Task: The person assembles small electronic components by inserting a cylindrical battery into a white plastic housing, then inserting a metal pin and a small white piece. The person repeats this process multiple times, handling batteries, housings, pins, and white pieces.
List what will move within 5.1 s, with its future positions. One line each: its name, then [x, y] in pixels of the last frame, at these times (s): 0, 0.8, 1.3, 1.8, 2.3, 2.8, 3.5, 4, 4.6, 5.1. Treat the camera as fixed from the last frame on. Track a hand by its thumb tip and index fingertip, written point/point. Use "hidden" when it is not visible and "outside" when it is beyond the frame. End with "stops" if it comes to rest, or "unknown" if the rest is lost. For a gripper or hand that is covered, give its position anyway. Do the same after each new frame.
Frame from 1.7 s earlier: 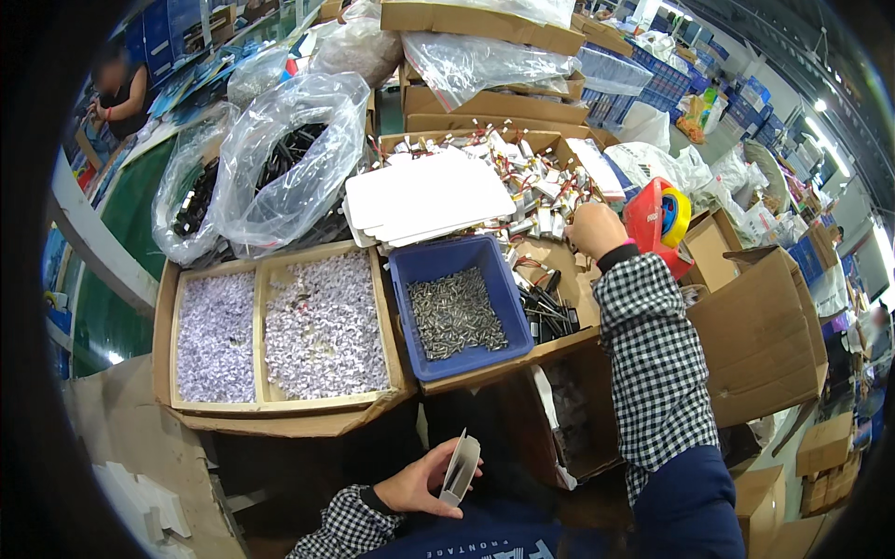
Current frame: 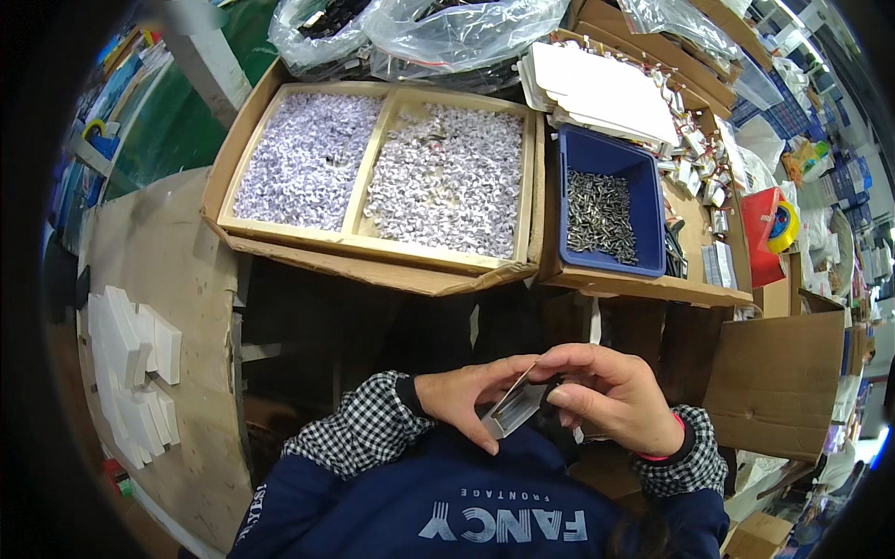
small white cardboard box: [515, 405] [516, 389] [481, 372] [472, 364] [455, 361] [435, 358] [469, 376] [505, 394] [502, 370] [511, 363]
small metal pin: hidden hidden hidden hidden hidden hidden hidden hidden [599, 226] [549, 328]
left hand: [491, 455]/[555, 361] [496, 446]/[539, 353] [458, 436]/[513, 337] [450, 429]/[502, 321] [433, 424]/[482, 325] [420, 427]/[464, 314] [464, 435]/[499, 317] [494, 447]/[540, 346] [484, 434]/[532, 334] [495, 430]/[533, 319]
right hand: [556, 389]/[539, 365] [555, 386]/[542, 357] [498, 186]/[502, 178] [472, 167]/[475, 160] [350, 157]/[357, 154] [345, 140]/[355, 135] [476, 385]/[459, 353] [531, 396]/[529, 371] [609, 227]/[611, 220] [567, 324]/[559, 312]

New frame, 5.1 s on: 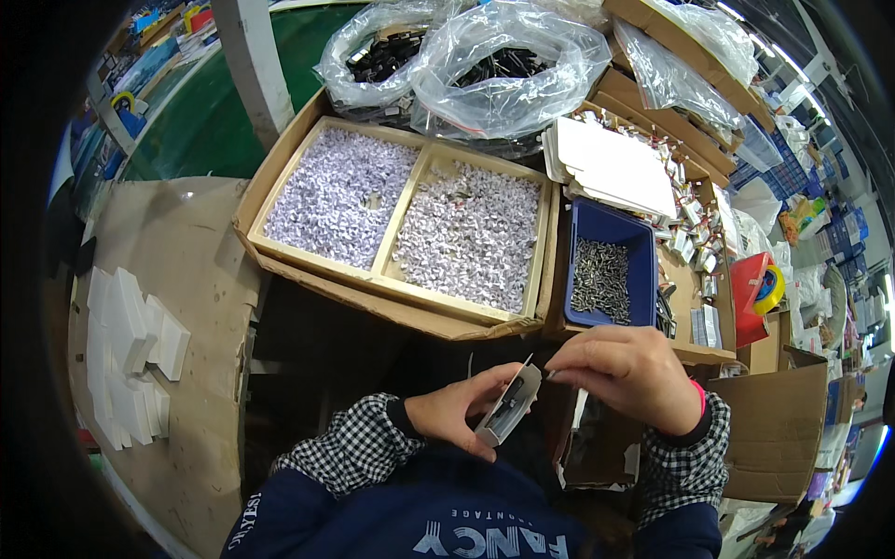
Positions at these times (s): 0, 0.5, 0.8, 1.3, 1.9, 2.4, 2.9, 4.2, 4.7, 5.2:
small white cardboard box: [509, 405] [506, 405] [513, 407] [497, 413] [464, 449] [456, 433] [443, 430] [450, 426] stops
left hand: [490, 464]/[531, 368] [490, 462]/[529, 384] [492, 463]/[533, 367] [469, 472]/[532, 395] [450, 462]/[497, 430] [443, 430]/[465, 420] [434, 421]/[452, 410] [440, 417]/[439, 393] [453, 425]/[455, 400] [452, 422]/[452, 392]
right hand: [565, 372]/[560, 362] [641, 287]/[647, 283] [555, 399]/[553, 379] [533, 407]/[530, 379] [495, 448]/[493, 432] [484, 436]/[485, 421] [466, 431]/[470, 415] [478, 421]/[474, 407] [472, 425]/[465, 404] [471, 413]/[467, 402]

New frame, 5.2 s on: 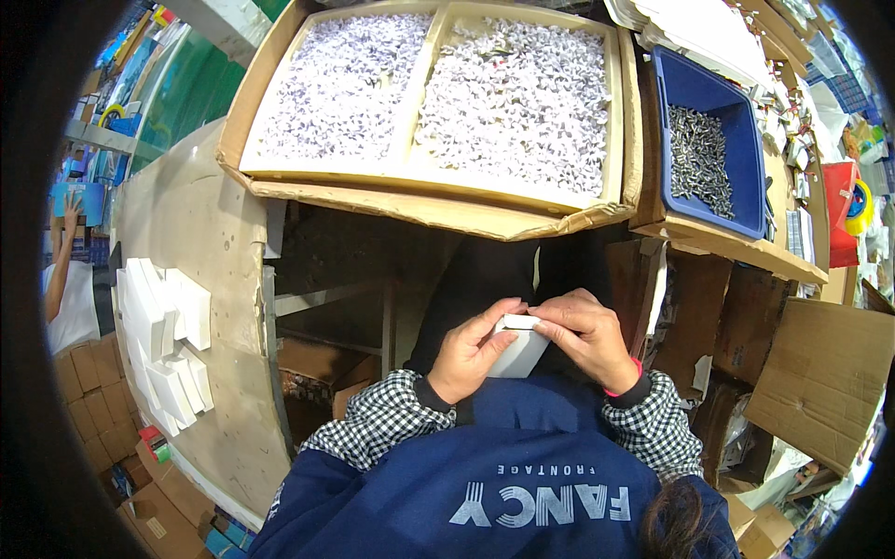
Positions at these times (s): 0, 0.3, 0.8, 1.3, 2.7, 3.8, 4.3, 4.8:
small white cardboard box: [517, 347] [519, 346] [521, 350] [526, 349] [488, 344] stops
strip of clear tape: hidden hidden hidden hidden hidden [860, 234] [844, 250] [843, 253]
left hand: [517, 339]/[516, 301] [533, 359]/[507, 286] [531, 360]/[524, 303] [527, 359]/[528, 317] [480, 326]/[482, 315] [492, 326]/[494, 311] [494, 333]/[494, 311] [491, 335]/[489, 309]
right hand: [539, 328]/[534, 315] [539, 331]/[535, 321] [534, 333]/[531, 325] [559, 340]/[545, 324] [595, 338]/[594, 323] [866, 246]/[856, 248] [850, 266]/[840, 260] [843, 268]/[832, 262]

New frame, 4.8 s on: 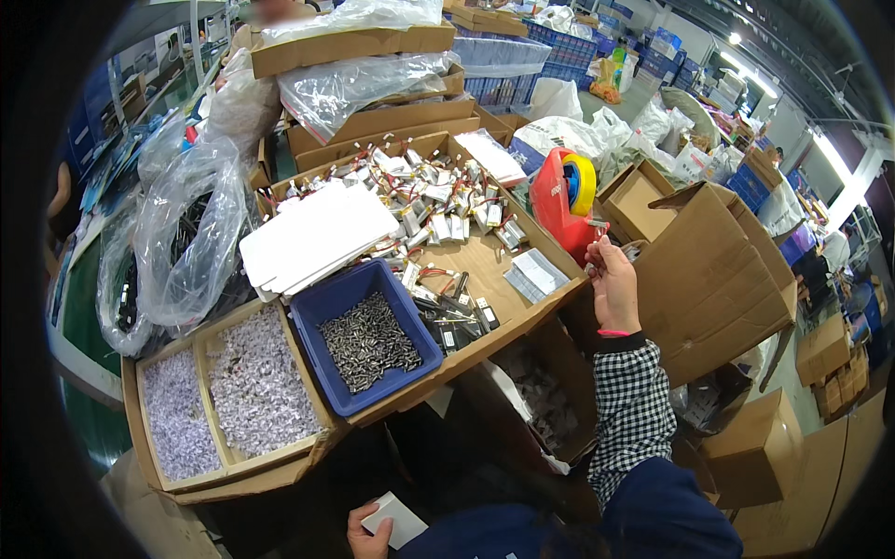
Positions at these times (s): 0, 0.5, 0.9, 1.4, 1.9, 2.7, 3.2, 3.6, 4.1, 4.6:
small white cardboard box: [396, 521] [393, 523] [401, 514] [394, 512] [396, 514] [396, 511] [399, 520] [388, 517] outside hidden
strip of clear tape: [597, 228] [602, 257] [418, 471] [397, 508] [394, 512] hidden hidden hidden hidden hidden
left hand: [389, 519]/[375, 504] [391, 524]/[371, 506] [402, 516]/[386, 499] [407, 525]/[381, 503] [409, 526]/[375, 504] [389, 517]/[390, 511] [399, 515]/[383, 508] [392, 527]/[347, 498] [415, 511]/[405, 492] [401, 510]/[400, 496]
right hand: [607, 238]/[594, 245] [628, 259]/[613, 263] [431, 467]/[429, 478] [400, 503]/[403, 515] [398, 506]/[404, 520] [397, 512]/[410, 524] [419, 523]/[433, 513] [418, 521]/[405, 504] [288, 556]/[292, 546] unknown

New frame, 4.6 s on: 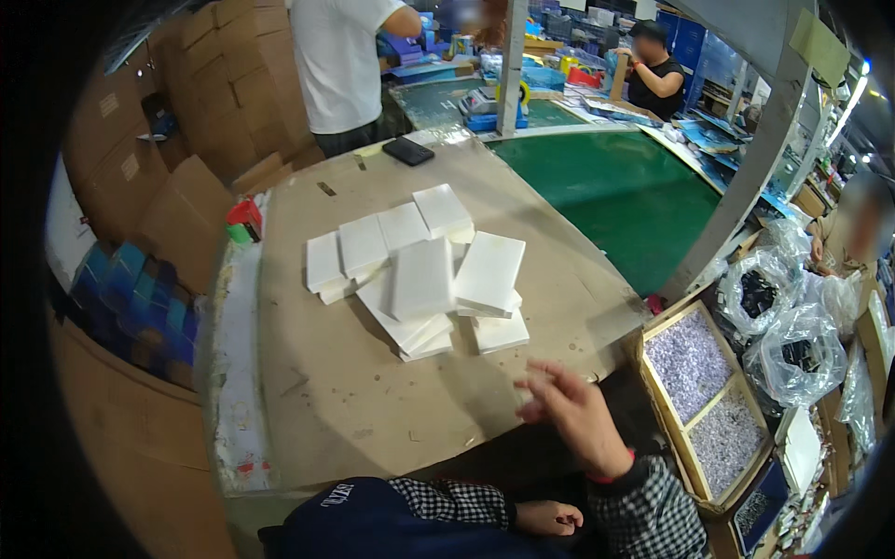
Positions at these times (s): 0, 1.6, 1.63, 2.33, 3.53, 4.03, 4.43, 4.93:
small white cardboard box: [800, 447] [793, 432] [794, 433] [669, 548] [639, 541] [622, 532] [618, 535] [621, 542]
left hand: [571, 530]/[579, 526] [572, 538]/[574, 537] [572, 538]/[574, 537] outside/[692, 521] [614, 557]/[660, 521] [607, 552]/[633, 517] [605, 556]/[632, 512] outside/[633, 523]
right hand: [535, 382]/[525, 368] [780, 462]/[801, 423] [782, 462]/[802, 425] outside/[677, 547] [636, 556]/[633, 535] [617, 539]/[619, 522] [616, 546]/[626, 525] [623, 550]/[638, 533]

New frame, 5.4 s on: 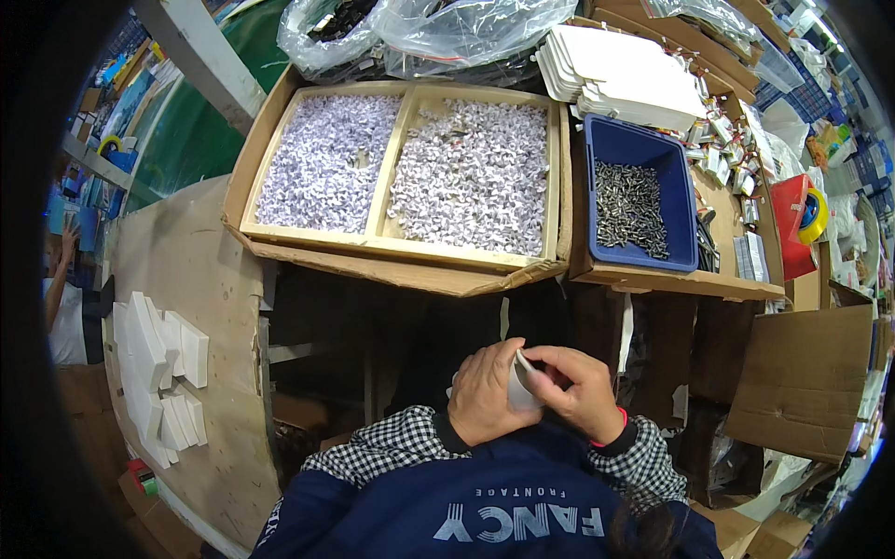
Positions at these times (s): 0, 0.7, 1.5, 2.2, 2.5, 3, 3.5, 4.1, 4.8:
small white cardboard box: [520, 383] [531, 365] [523, 367] [519, 382] [514, 376] [525, 368] [497, 377] [510, 380] [507, 404]
left hand: [535, 401]/[523, 340] [539, 387]/[524, 326] [536, 388]/[518, 329] [533, 399]/[521, 339] [529, 386]/[511, 329] [514, 365]/[503, 318] [497, 427]/[530, 358] [513, 429]/[546, 357] [491, 436]/[558, 396]
right hand: [532, 372]/[533, 357] [553, 344]/[555, 334] [537, 353]/[531, 334] [522, 374]/[508, 353] [515, 362]/[501, 335] [548, 331]/[526, 313] [523, 378]/[530, 341] [540, 374]/[539, 364] [541, 393]/[537, 383]

